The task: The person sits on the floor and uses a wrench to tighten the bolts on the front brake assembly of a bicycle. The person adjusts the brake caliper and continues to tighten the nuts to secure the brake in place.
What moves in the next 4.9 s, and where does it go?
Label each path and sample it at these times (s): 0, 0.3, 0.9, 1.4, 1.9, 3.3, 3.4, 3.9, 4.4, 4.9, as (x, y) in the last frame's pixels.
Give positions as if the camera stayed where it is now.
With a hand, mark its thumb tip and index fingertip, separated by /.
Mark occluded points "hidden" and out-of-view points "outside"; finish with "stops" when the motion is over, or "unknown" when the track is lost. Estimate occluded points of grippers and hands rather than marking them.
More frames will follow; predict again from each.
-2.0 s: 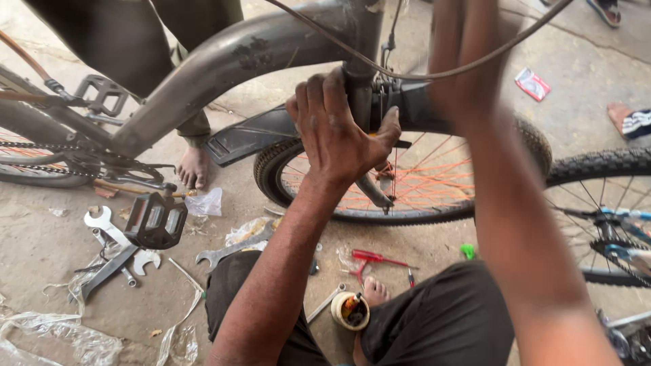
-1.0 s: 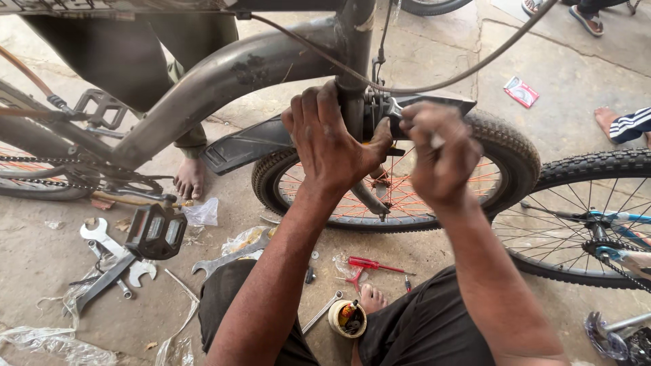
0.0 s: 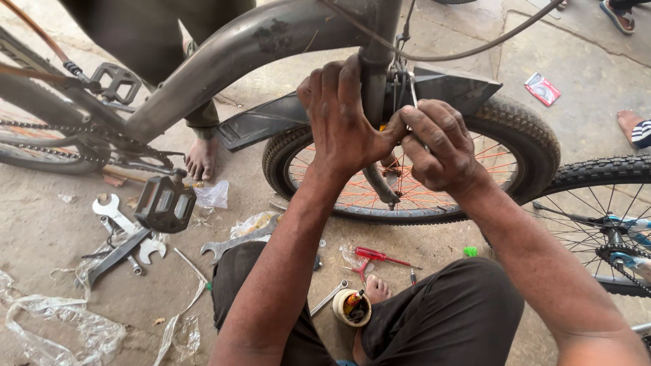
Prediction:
small silver open-ended wrench: (415, 102) (414, 101) (411, 98) (408, 96) (445, 24) (379, 148) (375, 155) (383, 146) (415, 153) (381, 152)
dark grey bicycle with orange spokes: (271, 37) (271, 37) (271, 37) (271, 37) (271, 37) (263, 22) (258, 20) (259, 30) (261, 25) (255, 25)
left hand: (405, 107)/(358, 55) (400, 112)/(356, 54) (404, 114)/(357, 57) (402, 111)/(349, 55) (394, 111)/(349, 53) (350, 127)/(370, 135) (350, 122)/(371, 138) (351, 121)/(373, 134) (353, 121)/(375, 131) (355, 126)/(375, 133)
right hand: (406, 134)/(411, 139) (442, 53)/(439, 49) (466, 48)/(473, 44) (401, 113)/(402, 113) (423, 29)/(429, 11) (379, 149)/(372, 149) (377, 149)/(368, 151) (376, 147)/(368, 149) (396, 135)/(410, 131) (390, 141)/(399, 137)

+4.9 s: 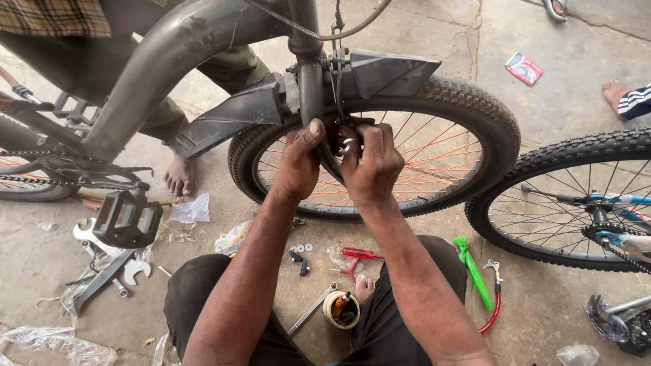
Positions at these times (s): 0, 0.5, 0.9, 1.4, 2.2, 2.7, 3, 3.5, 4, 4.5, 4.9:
small silver open-ended wrench: (345, 146) (346, 153) (360, 166) (349, 143) (363, 150) (340, 172) (345, 171) (339, 164) (343, 157) (339, 169) (344, 150)
dark grey bicycle with orange spokes: (195, 36) (197, 31) (188, 27) (194, 30) (180, 34) (168, 84) (181, 55) (195, 31) (190, 32) (193, 31) (196, 37)
right hand: (353, 135)/(359, 130) (350, 132)/(358, 132) (363, 171)/(362, 166) (345, 150)/(343, 150) (350, 131)/(368, 131) (334, 142)/(354, 130) (338, 140)/(354, 133) (338, 141)/(355, 127) (340, 134)/(359, 131) (338, 142)/(352, 127) (343, 132)/(362, 130)

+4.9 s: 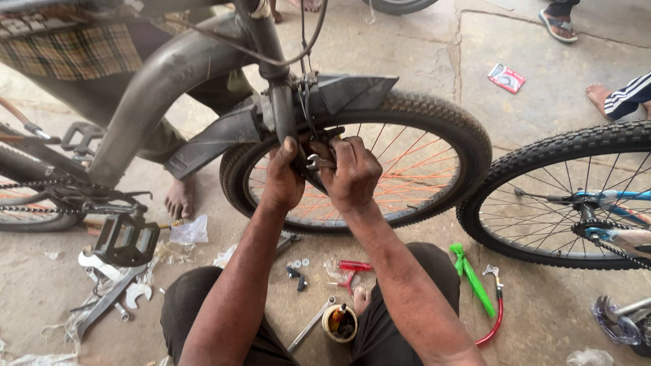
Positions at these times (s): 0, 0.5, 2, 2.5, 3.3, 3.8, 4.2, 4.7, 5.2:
small silver open-ended wrench: (318, 161) (319, 174) (320, 169) (319, 170) (330, 46) (329, 63) (334, 57) (333, 59) (339, 57)
left hand: (289, 142)/(315, 135) (291, 141)/(314, 137) (291, 140)/(313, 139) (292, 140)/(313, 139) (309, 142)/(315, 155) (310, 143)/(313, 158) stops
right hand: (316, 144)/(334, 141) (321, 149)/(327, 137) (324, 153)/(327, 139) (318, 151)/(326, 142) (319, 76)/(318, 64) (313, 86)/(310, 77) (319, 84)/(319, 76) (319, 84)/(315, 77) (320, 67)/(317, 58)

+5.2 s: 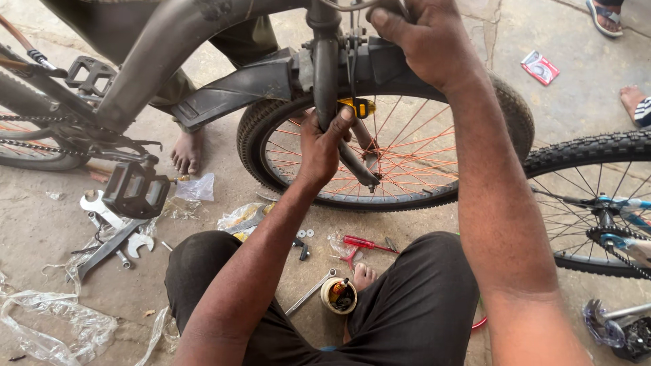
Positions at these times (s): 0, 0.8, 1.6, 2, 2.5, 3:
small silver open-ended wrench: (403, 8) hidden (467, 112) (493, 103) (556, 7) (519, 24)
dark grey bicycle with orange spokes: (209, 10) outside (178, 73) (192, 24) outside outside
left hand: (349, 112)/(349, 124) (350, 111)/(352, 118) (355, 120)/(351, 125) (358, 116)/(353, 118) (362, 112)/(355, 114) (357, 107)/(350, 110)
right hand: (378, 18)/(375, 7) outside (448, 86)/(439, 94) (469, 68)/(463, 57) (521, 13)/outside (512, 4)/(487, 11)

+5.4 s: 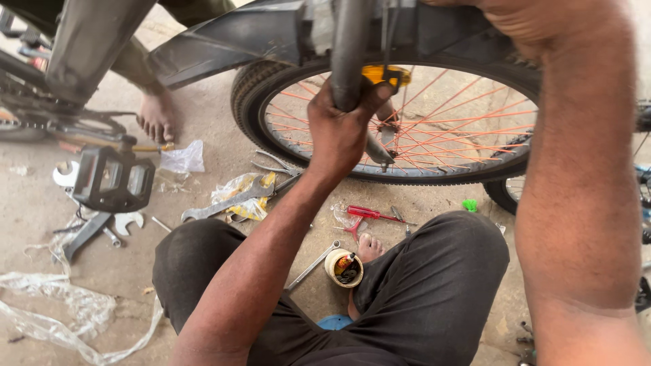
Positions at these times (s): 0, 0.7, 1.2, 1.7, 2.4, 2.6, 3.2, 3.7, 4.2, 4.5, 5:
dark grey bicycle with orange spokes: (107, 10) outside outside outside outside outside outside outside outside outside outside
left hand: (387, 90)/(373, 92) (385, 88)/(366, 96) (380, 88)/(364, 96) (383, 86)/(363, 92) (357, 66)/(317, 55) (367, 44)/outside (391, 27)/outside (393, 30)/outside (394, 29)/outside (396, 29)/outside (429, 29)/outside

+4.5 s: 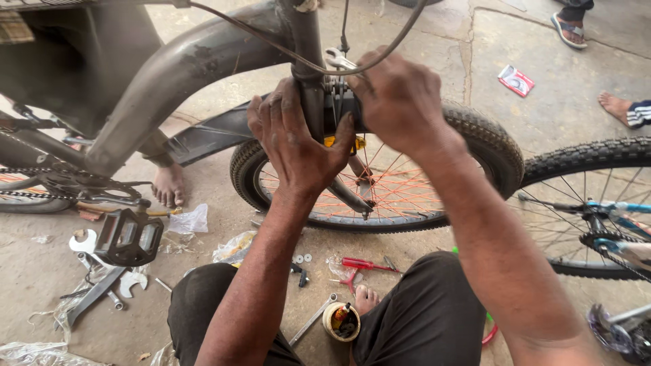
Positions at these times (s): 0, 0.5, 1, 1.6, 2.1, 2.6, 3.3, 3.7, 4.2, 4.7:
small silver open-ended wrench: (348, 65) (420, 87) (394, 87) (381, 82) (395, 34) (382, 90) (369, 45) (390, 34) (365, 106) (439, 36)
left hand: (352, 117)/(292, 75) (373, 116)/(287, 68) (372, 115)/(291, 68) (364, 110)/(291, 70) (369, 112)/(294, 71) (364, 110)/(293, 71) (365, 115)/(292, 72) (358, 111)/(285, 69) (361, 113)/(291, 71) (366, 114)/(294, 72)
right hand: (351, 74)/(362, 68) (401, 89)/(406, 73) (388, 80)/(396, 56) (376, 71)/(382, 46) outside (359, 95)/(377, 69) (365, 43)/outside (390, 33)/outside (354, 105)/(359, 83) (428, 30)/outside

